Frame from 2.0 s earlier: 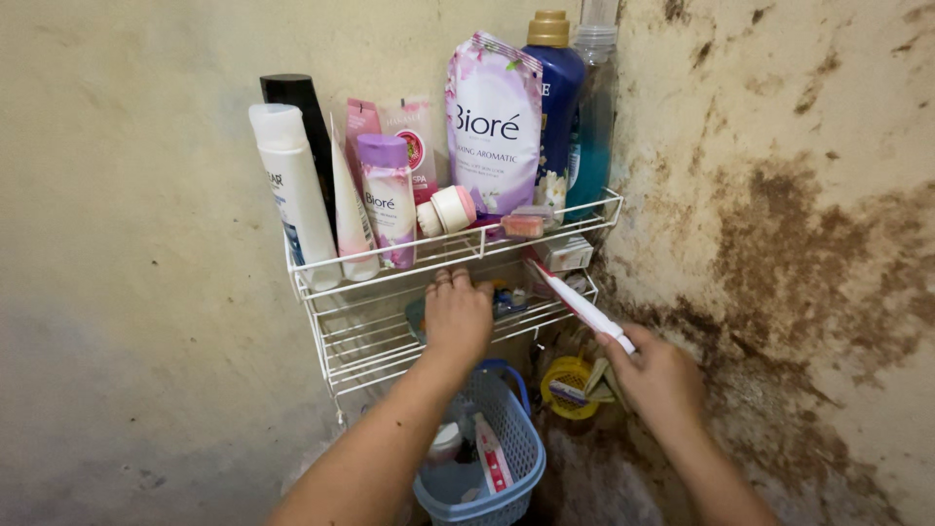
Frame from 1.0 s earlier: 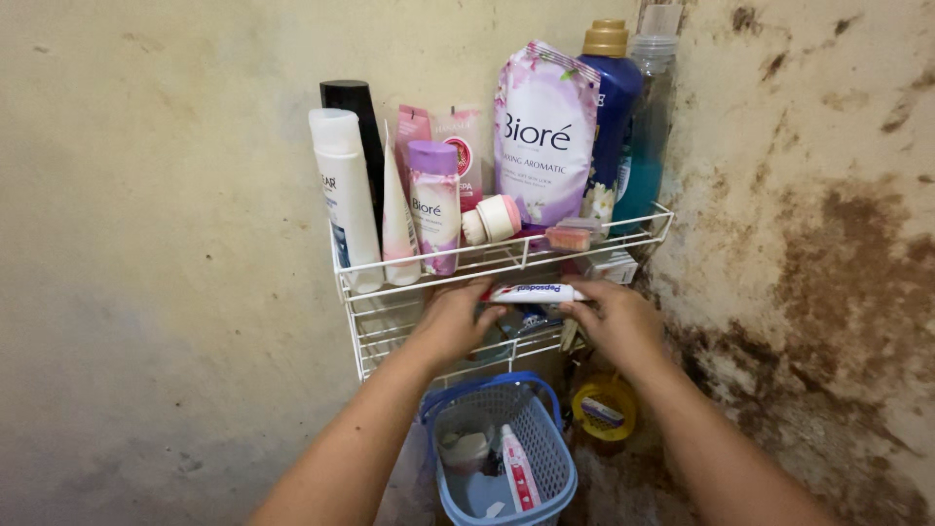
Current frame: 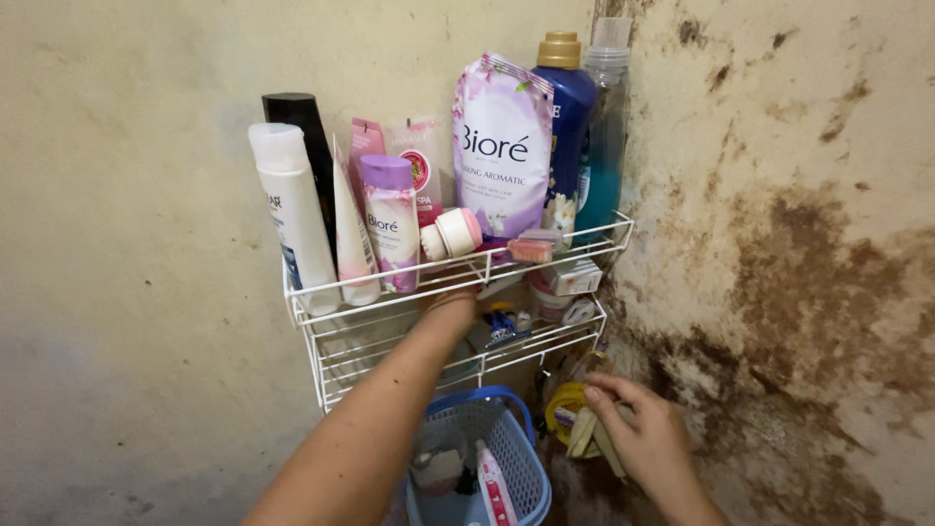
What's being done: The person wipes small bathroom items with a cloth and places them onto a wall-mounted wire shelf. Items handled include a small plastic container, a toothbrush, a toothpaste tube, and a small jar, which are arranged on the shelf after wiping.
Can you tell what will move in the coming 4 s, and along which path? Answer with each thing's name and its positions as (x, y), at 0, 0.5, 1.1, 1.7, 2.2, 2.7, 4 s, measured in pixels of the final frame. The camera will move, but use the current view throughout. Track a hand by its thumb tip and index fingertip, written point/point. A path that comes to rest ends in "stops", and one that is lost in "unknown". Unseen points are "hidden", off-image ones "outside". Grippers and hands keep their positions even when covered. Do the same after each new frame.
white and red toothpaste tube: (500, 285) (499, 299) (489, 302) stops
white and red toothpaste tube: (494, 488) (494, 488) (494, 488) (517, 513) (508, 512) (494, 511) outside
yellow-green cloth: (592, 435) (606, 475) outside outside outside (624, 516) (518, 485)
left hand: (482, 310)/(480, 292) (483, 299)/(470, 293) (509, 503)/(504, 499) (501, 478)/(496, 479) (497, 450)/(495, 450) (487, 480)/(496, 471) (516, 495)/(519, 465)
right hand: (591, 393)/(592, 377) (612, 432)/(609, 417) (658, 498)/(646, 485) outside outside (645, 488)/(640, 454) (545, 512)/(542, 471)

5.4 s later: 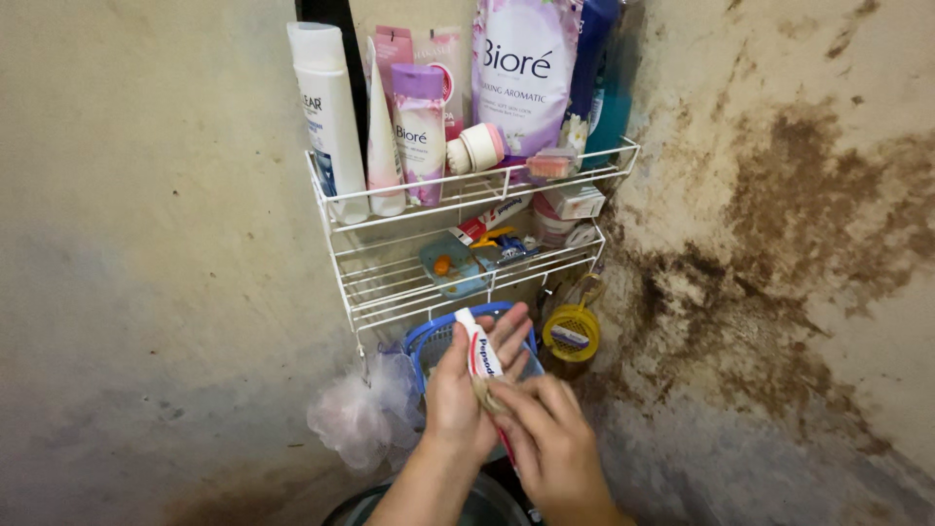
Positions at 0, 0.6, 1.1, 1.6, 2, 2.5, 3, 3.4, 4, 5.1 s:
white and red toothpaste tube: (484, 359) (492, 245) (526, 211) (510, 223) (496, 234) stops
yellow-green cloth: (492, 396) (559, 444) (572, 449) (586, 454) (597, 457) (610, 461) (630, 475) (571, 489) (571, 502) hidden
small clear plastic container: (446, 371) (446, 371) (446, 371) (446, 371) (446, 371) (458, 368) (471, 364) (509, 391) (517, 414) (446, 250)
white soap bar: (447, 373) (447, 373) (447, 373) (447, 373) (447, 373) (466, 381) (490, 391) (514, 402) (512, 430) hidden
left hand: (455, 325)/(492, 322) (509, 253)/(496, 230) (534, 230)/(519, 217) (501, 226)/(511, 213) (458, 293)/(451, 272) (481, 375)/(471, 374) (466, 388)/(468, 387) (481, 445)/(479, 431) (519, 487)/(453, 349) (448, 280)/(424, 254)
right hand: (506, 419)/(499, 386) (577, 444)/(575, 421) unknown

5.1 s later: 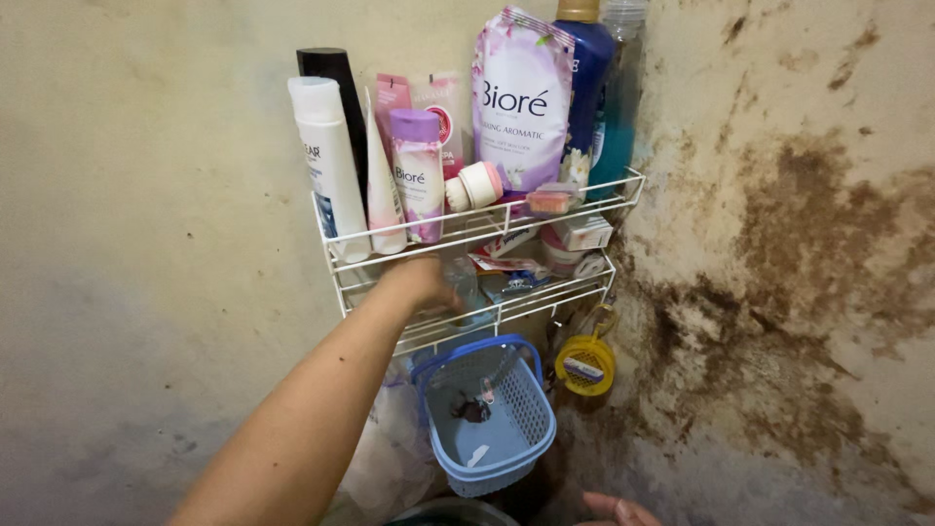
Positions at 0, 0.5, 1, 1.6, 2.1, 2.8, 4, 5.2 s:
yellow-green cloth: hidden hidden hidden (607, 516) (584, 409) (504, 406) (482, 421) (476, 426)
small clear plastic container: (457, 285) (465, 284) (442, 286) (418, 291) (460, 382) (480, 414) (453, 410) (465, 407)
white soap bar: hidden (467, 283) (453, 288) (465, 304) stops
left hand: (459, 315)/(436, 289) (466, 308)/(453, 264) (443, 316)/(421, 264) (440, 323)/(389, 268) (447, 385)/(428, 359) (481, 420)/(455, 375) (454, 418)/(420, 378) (431, 405)/(441, 364)

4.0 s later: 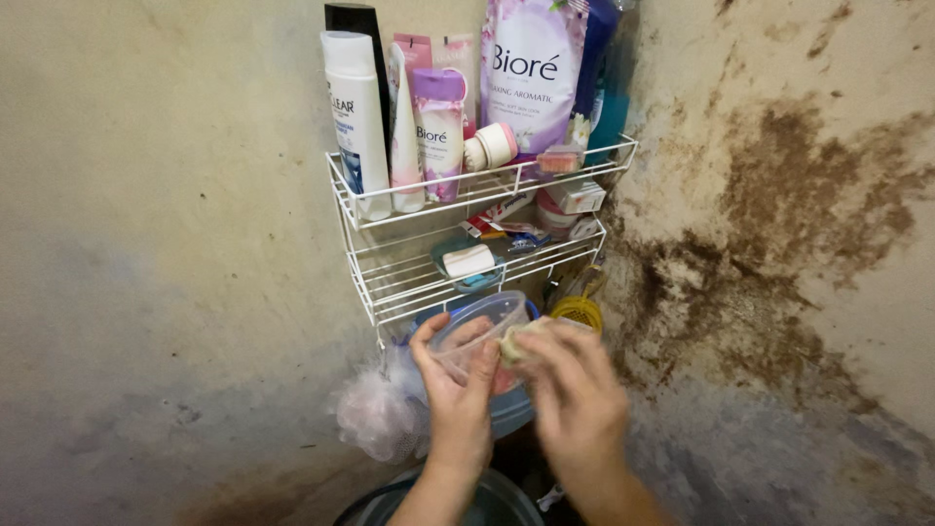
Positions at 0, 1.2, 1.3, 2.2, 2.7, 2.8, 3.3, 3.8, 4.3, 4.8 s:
yellow-green cloth: (522, 342) (522, 342) (538, 333) (556, 332) (542, 346) (556, 341) (525, 369) (554, 333) (525, 358) (586, 344)
small clear plastic container: (481, 345) (493, 341) (497, 343) (515, 352) (500, 359) (506, 361) (496, 356) (500, 333) (503, 307) (527, 325)
left hand: (489, 346)/(447, 318) (468, 334)/(467, 304) (469, 338)/(477, 304) (469, 344)/(511, 313) (477, 367)/(497, 323) (465, 356)/(514, 334) (479, 361)/(502, 329) (448, 335)/(507, 318) (455, 313)/(524, 314) (499, 319)/(519, 293)
right hand: (529, 363)/(525, 336) (535, 359)/(531, 335) (552, 341)/(549, 315) (568, 338)/(567, 315) (559, 359)/(553, 331) (562, 344)/(560, 317) (532, 383)/(532, 362) (567, 350)/(568, 321) (522, 396)/(514, 376) (598, 343)/(597, 318)

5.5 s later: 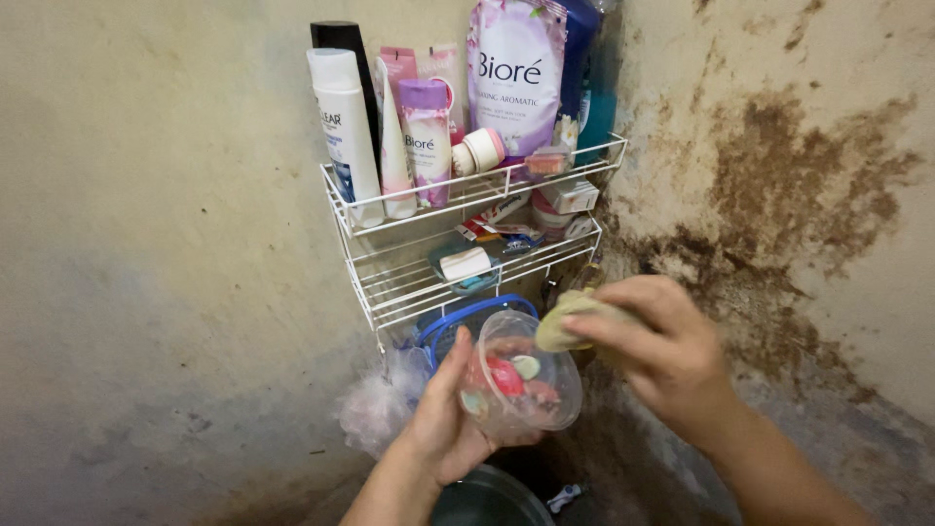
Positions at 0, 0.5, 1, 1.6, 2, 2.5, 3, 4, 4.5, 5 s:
yellow-green cloth: (574, 320) (566, 360) (570, 328) (601, 443) (588, 388) (582, 356) (545, 326) (562, 363) (547, 334) (597, 461)
small clear plastic container: (520, 376) (523, 378) (525, 353) (510, 350) (515, 365) (511, 363) (542, 376) (534, 362) (531, 353) (529, 362)
left hand: (458, 326)/(533, 345) (475, 327)/(526, 344) (484, 306)/(526, 314) (525, 385)/(496, 301) (557, 413)/(498, 325) (448, 316)/(514, 331) (502, 312)/(565, 374) (488, 307)/(542, 334) (481, 303)/(543, 320) (494, 336)/(523, 314)
right hand: (588, 341)/(570, 315) (587, 390)/(564, 356) (587, 347)/(559, 319) (563, 392)/(551, 402) (563, 329)/(545, 348) (580, 357)/(565, 332) (580, 349)/(538, 327) (585, 371)/(562, 348) (583, 349)/(558, 320) (566, 416)/(559, 401)

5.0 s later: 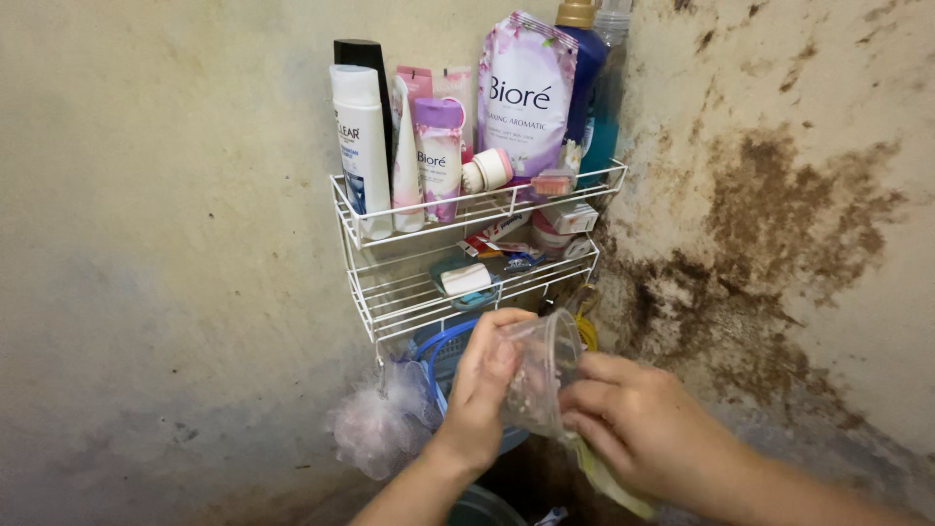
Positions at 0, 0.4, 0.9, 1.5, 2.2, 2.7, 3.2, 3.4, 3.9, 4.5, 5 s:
yellow-green cloth: (605, 473) (612, 454) (605, 390) (560, 378) (546, 345) (602, 396) (600, 340) (569, 342) (565, 354) (600, 303) (542, 331)
small clear plastic container: (539, 374) (538, 381) (520, 377) (549, 401) (534, 371) (528, 329) (520, 319) (503, 309) (509, 321) (521, 345) (545, 367)
left hand: (506, 347)/(532, 326) (518, 384)/(526, 334) (464, 354)/(512, 344) (505, 339)/(588, 407) (486, 321)/(550, 357) (514, 317)/(517, 294) (517, 323)/(492, 281) (511, 316)/(480, 280) (487, 305)/(487, 293) (482, 305)/(543, 341) (511, 315)/(571, 363)
right hand: (574, 428)/(566, 413) (566, 406)/(548, 416) (586, 341)/(569, 359) (569, 392)/(538, 362) (575, 367)/(549, 342) (560, 371)/(557, 377) (583, 287)/(562, 300) (545, 302)/(539, 293) (545, 350)/(547, 329) (607, 309)/(577, 270) (573, 354)/(539, 331)

